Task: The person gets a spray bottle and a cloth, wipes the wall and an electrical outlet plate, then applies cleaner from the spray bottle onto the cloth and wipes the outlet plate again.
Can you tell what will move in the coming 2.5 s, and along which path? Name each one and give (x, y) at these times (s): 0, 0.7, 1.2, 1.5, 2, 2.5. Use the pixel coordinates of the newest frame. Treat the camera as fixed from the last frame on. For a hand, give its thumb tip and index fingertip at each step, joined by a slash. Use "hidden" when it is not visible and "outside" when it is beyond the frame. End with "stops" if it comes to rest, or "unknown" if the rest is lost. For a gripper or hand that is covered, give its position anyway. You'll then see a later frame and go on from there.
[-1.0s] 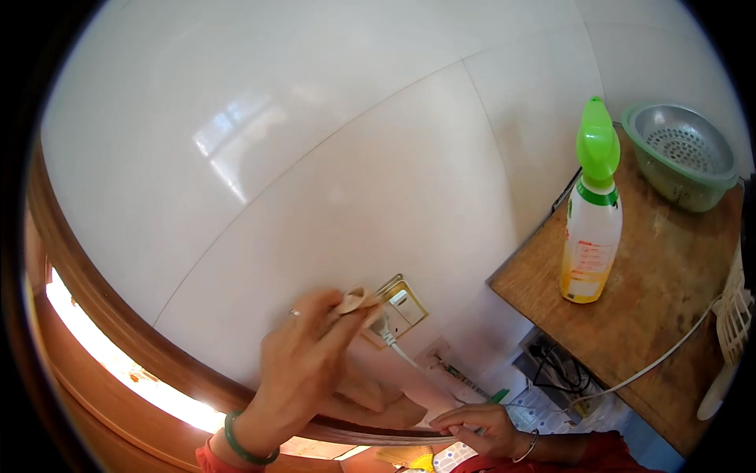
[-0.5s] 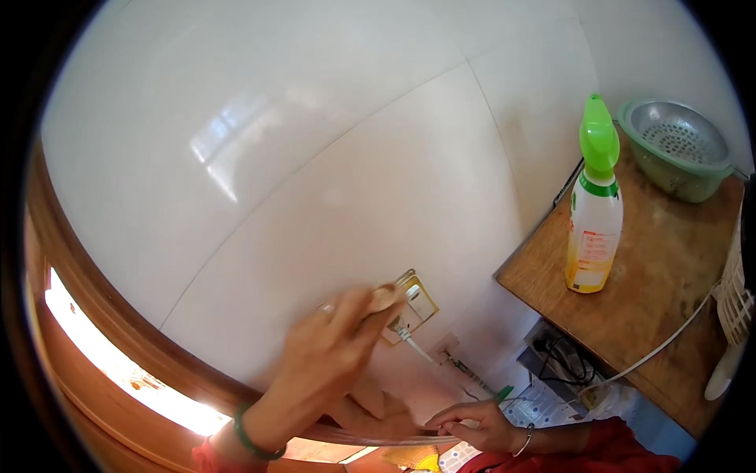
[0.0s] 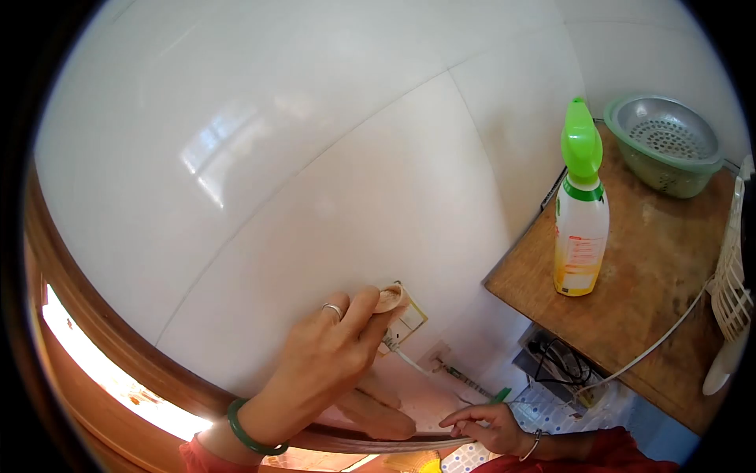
small beige cloth: (390, 297) (350, 333) (372, 306) (393, 298) (382, 302) (373, 305)
left hand: (361, 338)/(388, 302) (332, 360)/(356, 326) (350, 341)/(384, 307) (372, 333)/(405, 302) (368, 335)/(403, 299) (355, 339)/(388, 306)
right hand: (459, 425)/(445, 423) (461, 426)/(447, 425) (465, 419)/(451, 418) (467, 422)/(453, 422) (481, 410)/(468, 410) (476, 417)/(464, 418)

